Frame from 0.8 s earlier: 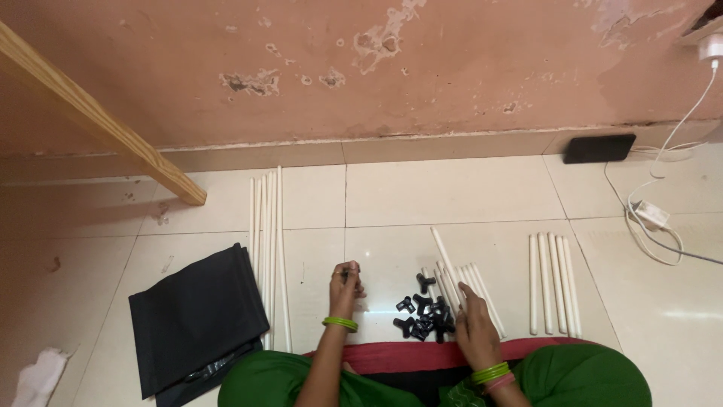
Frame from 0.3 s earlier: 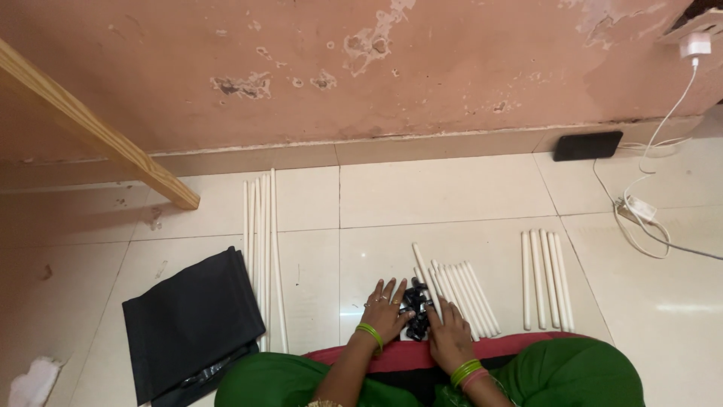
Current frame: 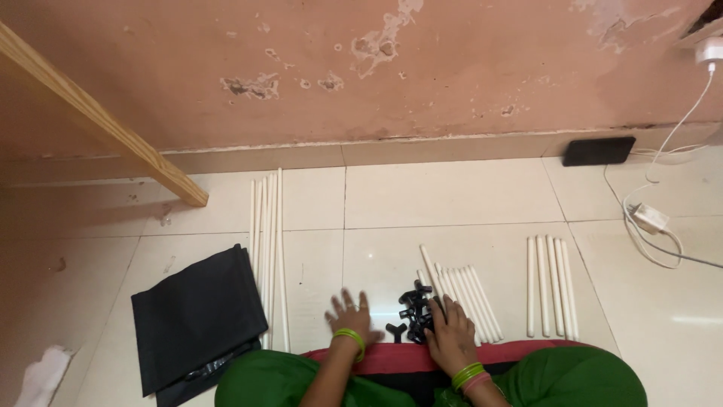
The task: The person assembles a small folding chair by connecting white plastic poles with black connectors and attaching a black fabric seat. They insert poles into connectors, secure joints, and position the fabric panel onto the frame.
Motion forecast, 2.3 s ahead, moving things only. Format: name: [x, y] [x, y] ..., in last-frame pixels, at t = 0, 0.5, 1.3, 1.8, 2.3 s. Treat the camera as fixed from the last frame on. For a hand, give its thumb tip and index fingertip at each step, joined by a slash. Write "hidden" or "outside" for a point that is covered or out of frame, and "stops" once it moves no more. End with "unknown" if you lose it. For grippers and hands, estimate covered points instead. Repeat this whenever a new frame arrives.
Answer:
left hand: [384, 337]/[361, 291] [403, 359]/[363, 294] [409, 359]/[369, 292] [405, 351]/[364, 288] [381, 311]/[365, 281]
right hand: [427, 331]/[434, 298] [417, 351]/[419, 310] [425, 356]/[420, 339] [433, 350]/[431, 334] [491, 308]/[492, 301]

